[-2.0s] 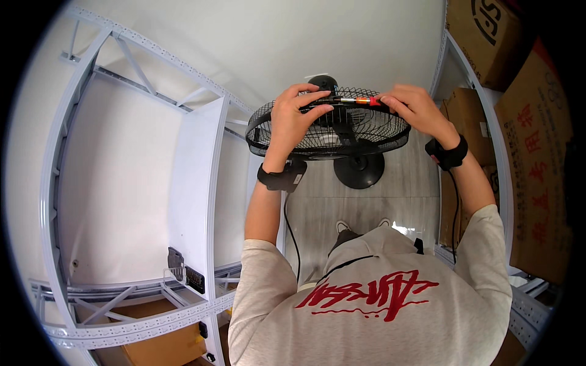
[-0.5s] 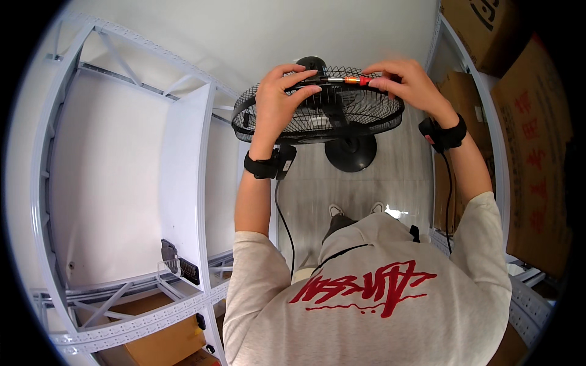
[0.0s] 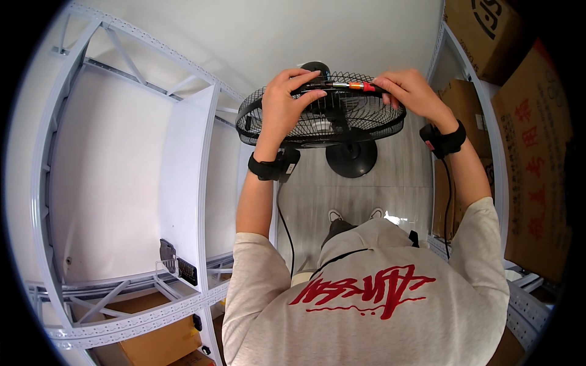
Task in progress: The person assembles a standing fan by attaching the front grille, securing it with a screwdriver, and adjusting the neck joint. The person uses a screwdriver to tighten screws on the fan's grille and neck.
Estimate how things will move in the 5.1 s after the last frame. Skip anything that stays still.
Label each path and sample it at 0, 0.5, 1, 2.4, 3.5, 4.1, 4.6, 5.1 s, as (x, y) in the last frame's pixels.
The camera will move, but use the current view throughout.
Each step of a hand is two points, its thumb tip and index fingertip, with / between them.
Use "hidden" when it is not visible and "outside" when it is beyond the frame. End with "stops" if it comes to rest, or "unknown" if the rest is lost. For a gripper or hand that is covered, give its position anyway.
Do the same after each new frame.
right hand: (377, 90)/(375, 86) (377, 84)/(372, 79) (377, 82)/(374, 74) (378, 92)/(374, 81) (379, 89)/(376, 77) (376, 92)/(372, 84) (374, 93)/(374, 80) (374, 92)/(374, 78)

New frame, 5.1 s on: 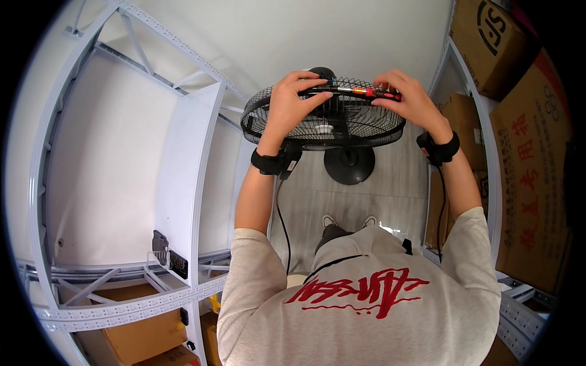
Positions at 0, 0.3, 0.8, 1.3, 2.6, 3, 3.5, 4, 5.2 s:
black standing fan: (327, 116) (327, 116) (327, 116) (327, 116) (289, 118) (311, 116) (326, 122) (324, 125) (362, 123)
red and black screwdriver: (367, 92) (366, 94) (366, 91) (367, 90) (395, 87) (449, 129) (443, 137) hidden (400, 127)
left hand: (328, 95)/(323, 81) (327, 95)/(322, 82) (327, 95)/(322, 81) (327, 96)/(322, 82) (310, 95)/(312, 81) (230, 116)/(232, 107) (248, 134)/(256, 124) (245, 136)/(255, 126) (375, 117)/(376, 100)
right hand: (377, 98)/(378, 84) (379, 103)/(376, 91) (378, 94)/(376, 88) (375, 94)/(375, 84) (399, 92)/(401, 84) (439, 121)/(434, 123) (439, 130)/(434, 124) (448, 131)/(446, 124) (385, 130)/(387, 109)

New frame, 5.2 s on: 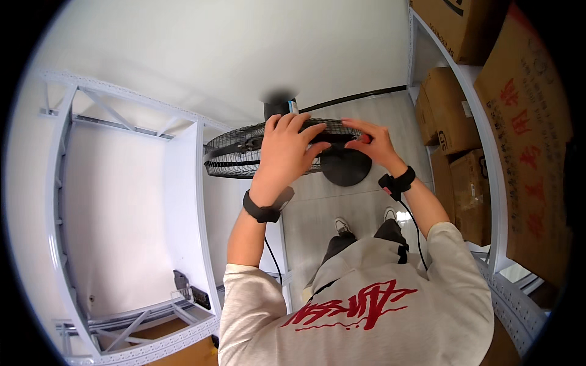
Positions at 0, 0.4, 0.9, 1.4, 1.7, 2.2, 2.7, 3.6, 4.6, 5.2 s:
black standing fan: (316, 151) (313, 153) (291, 149) (267, 163) (263, 166) (263, 166) (266, 167) (269, 166) (266, 165) (261, 166)
red and black screwdriver: (364, 138) (358, 137) (349, 133) (299, 132) (311, 132) (307, 131) (305, 131) (302, 130) (301, 130) (308, 125)
left hand: (325, 145)/(322, 125) (324, 142)/(319, 123) (251, 157)/(242, 132) (265, 143)/(257, 129) (270, 144)/(260, 129) (268, 143)/(260, 129) (267, 142)/(259, 128) (267, 142)/(259, 129) (266, 144)/(258, 130) (213, 149)/(211, 136)
right hand: (348, 146)/(345, 123) (345, 144)/(344, 126) (336, 139)/(340, 117) (313, 142)/(307, 127) (326, 142)/(318, 126) (325, 139)/(315, 124) (325, 136)/(312, 123) (313, 135)/(314, 120) (311, 133)/(311, 120) (316, 131)/(316, 116)

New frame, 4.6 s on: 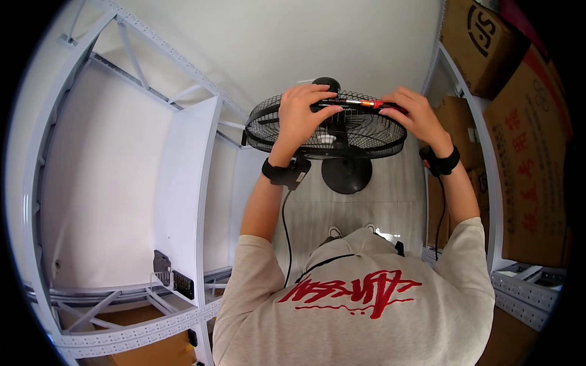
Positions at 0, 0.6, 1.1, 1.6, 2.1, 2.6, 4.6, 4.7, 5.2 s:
black standing fan: (331, 129) (326, 129) (328, 132) (333, 139) (333, 141) (335, 142) (325, 131) stops
red and black screwdriver: (375, 104) (378, 103) (372, 106) (389, 112) (397, 115) (405, 115) (370, 106) stops
left hand: (337, 109)/(331, 95) (281, 100)/(281, 88) (243, 141)/(249, 136) (254, 139)/(258, 133) (257, 135)/(262, 135) (258, 138)/(261, 133) (332, 110)/(326, 95) (334, 112)/(328, 97) (337, 112)/(329, 98)
right hand: (385, 108)/(385, 99) (386, 110)/(386, 98) (379, 112)/(382, 102) (394, 117)/(393, 107) (397, 120)/(398, 108) (404, 121)/(406, 105) (382, 114)/(383, 106) (382, 111)/(383, 102) (381, 105)/(382, 98)

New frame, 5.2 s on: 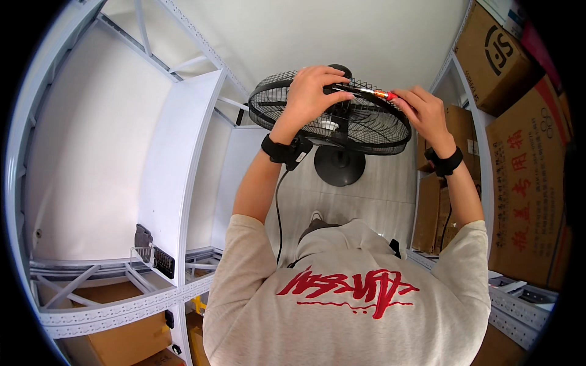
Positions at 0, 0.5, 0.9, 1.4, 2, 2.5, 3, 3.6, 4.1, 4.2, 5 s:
red and black screwdriver: (388, 95) (388, 95) (386, 95) (387, 93) (384, 98) (385, 98) (386, 101) (384, 100) (420, 88) (419, 84) (333, 68)
left hand: (351, 97)/(345, 83) (350, 97)/(346, 80) (348, 96)/(345, 80) (348, 94)/(345, 79) (348, 97)/(345, 82) (347, 98)/(344, 82) (349, 97)/(346, 81) (344, 99)/(342, 83) (346, 100)/(342, 79) (346, 100)/(343, 77) (320, 109)/(273, 124)
right hand: (397, 98)/(398, 92) (395, 102)/(397, 92) (395, 100)/(393, 89) (394, 100)/(396, 91) (395, 104)/(391, 94) (394, 105)/(393, 93) (395, 103)/(390, 98) (392, 102)/(389, 101) (412, 94)/(417, 98) (411, 90)/(413, 96) (321, 64)/(338, 69)

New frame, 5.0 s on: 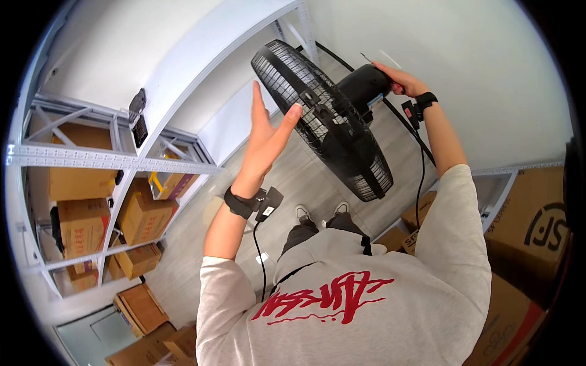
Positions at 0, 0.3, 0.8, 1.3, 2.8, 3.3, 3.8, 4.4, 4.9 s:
black standing fan: (334, 117) (330, 114) (324, 100) (340, 110) (338, 135) (372, 127) (380, 117) (369, 117) (333, 117)
red and black screwdriver: (385, 73) (384, 74) (403, 109) (400, 175) (373, 184) (383, 178) (385, 175) (370, 190) (339, 187)
left hand: (296, 107)/(257, 87) (297, 97)/(268, 72) (292, 54)/(301, 29) (351, 31)/(379, 35) (312, 67)/(336, 29) (343, 62)/(349, 46) (355, 170)/(370, 152) (337, 164)/(351, 156) (314, 170)/(326, 160)
right hand: (375, 60)/(389, 78) (381, 70)/(392, 87) (400, 106)/(398, 120) (398, 169)/(392, 176) (367, 169)/(366, 177) (384, 159)/(376, 170) (385, 163)/(375, 173) (366, 184)/(370, 184) (325, 185)/(339, 182)

